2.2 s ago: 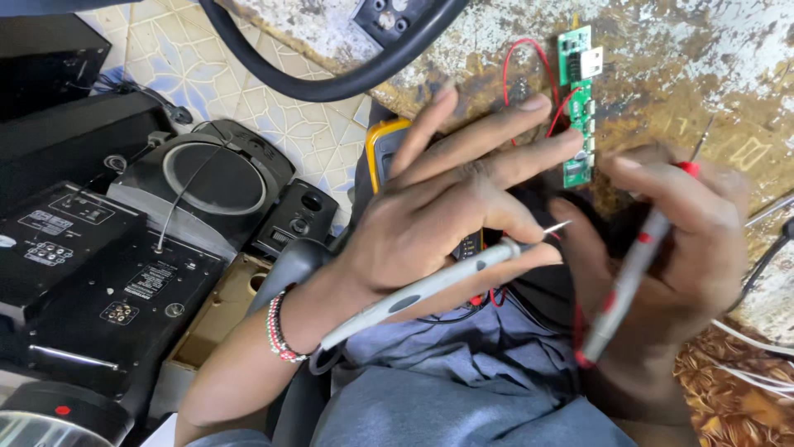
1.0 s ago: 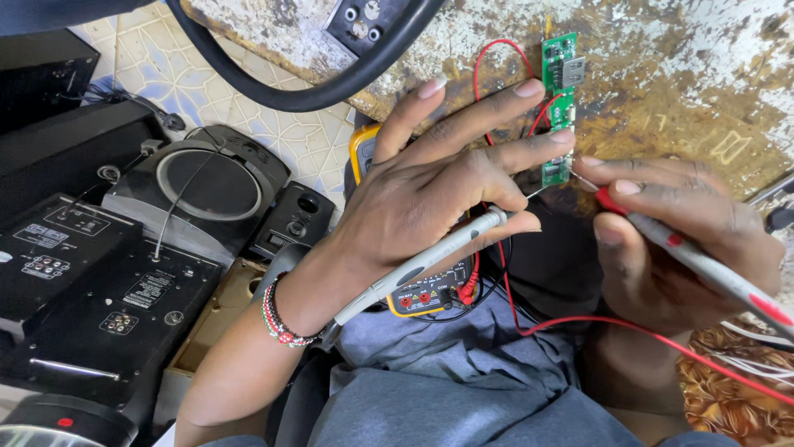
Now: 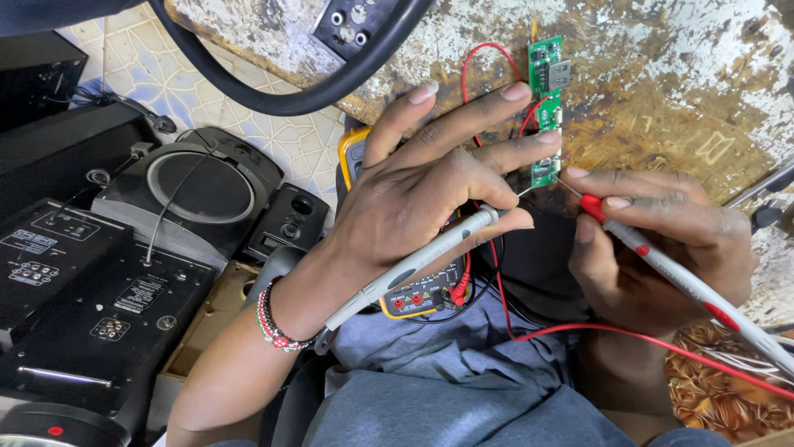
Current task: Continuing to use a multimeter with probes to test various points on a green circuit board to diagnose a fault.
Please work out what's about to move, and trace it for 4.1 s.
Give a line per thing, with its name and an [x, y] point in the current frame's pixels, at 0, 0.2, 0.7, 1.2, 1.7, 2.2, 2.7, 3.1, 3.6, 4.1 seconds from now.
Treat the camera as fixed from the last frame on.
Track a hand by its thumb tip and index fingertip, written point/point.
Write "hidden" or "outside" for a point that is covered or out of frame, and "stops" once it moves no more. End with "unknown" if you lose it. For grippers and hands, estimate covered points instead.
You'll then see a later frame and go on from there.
left hand: [530, 208]/[500, 205] [530, 206]/[499, 205] [530, 203]/[505, 202] stops

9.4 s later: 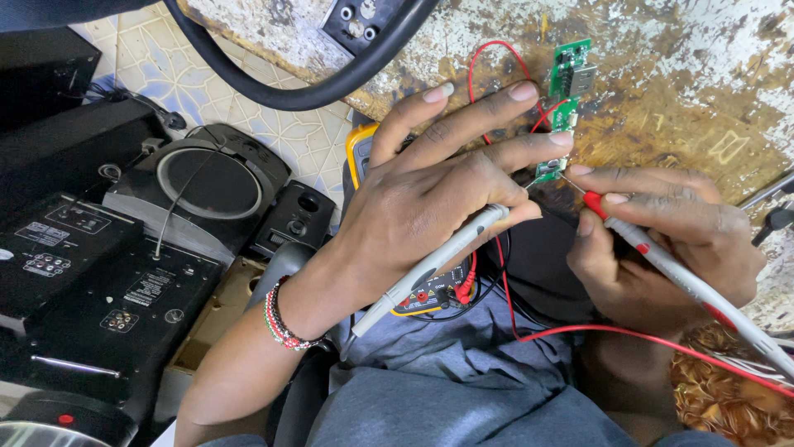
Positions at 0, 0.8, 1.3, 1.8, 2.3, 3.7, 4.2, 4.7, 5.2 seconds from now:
grey and red multimeter probe: [670, 267] [670, 266] [671, 267] [671, 266] [671, 267] [670, 268] [671, 267] [713, 257] [680, 261]
right hand: [585, 200]/[608, 200] [586, 202]/[608, 200] [585, 203]/[601, 199] [586, 202]/[606, 195] [589, 202]/[604, 199] [585, 199]/[606, 196] [586, 199]/[606, 199] [637, 211]/[668, 207] [594, 205]/[613, 203]

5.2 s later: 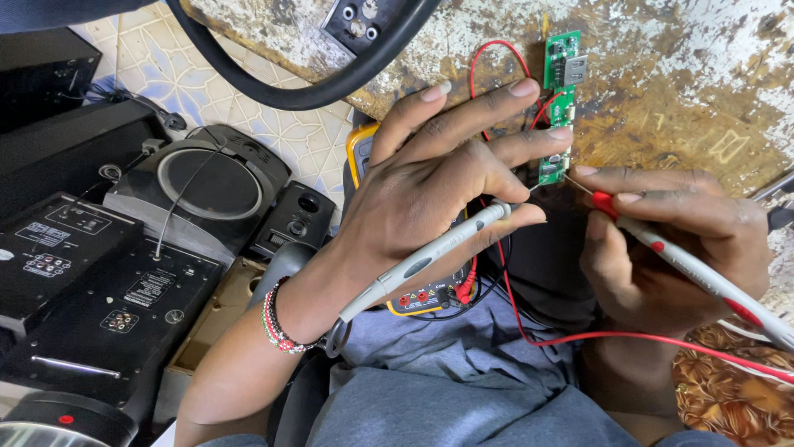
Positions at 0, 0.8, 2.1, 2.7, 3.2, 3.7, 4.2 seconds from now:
left hand: [540, 204]/[512, 195] [540, 202]/[511, 194] [537, 194]/[518, 192] [530, 193]/[517, 199] stops

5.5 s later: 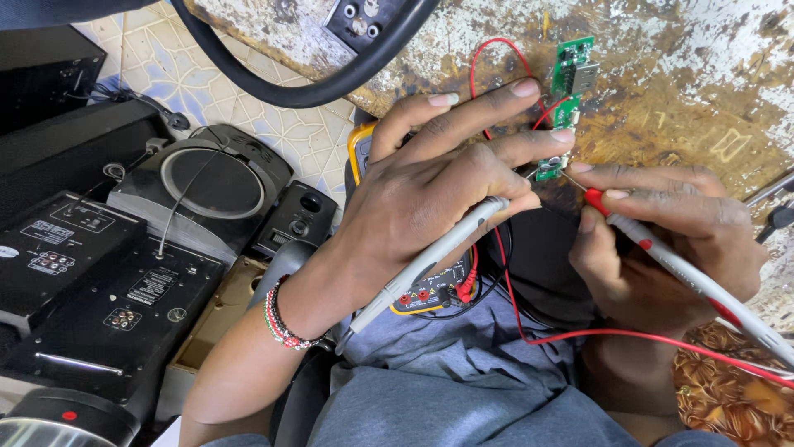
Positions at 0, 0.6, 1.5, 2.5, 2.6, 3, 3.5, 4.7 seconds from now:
grey and black multimeter probe: [437, 251] [437, 250] [440, 252] [440, 247] [441, 237] [419, 223] [379, 237] [434, 211]
left hand: [529, 188]/[516, 197] [533, 186]/[523, 193] [532, 192]/[523, 194] [535, 196]/[513, 194] [540, 203]/[513, 186] [546, 220]/[516, 185] [487, 220]/[485, 184] [508, 188]/[540, 156]
right hand: [587, 195]/[608, 199] [588, 195]/[608, 197] [589, 194]/[610, 197] [582, 193]/[595, 199] [580, 195]/[592, 197] [584, 191]/[596, 199] [586, 189]/[597, 198] [589, 195]/[612, 200]

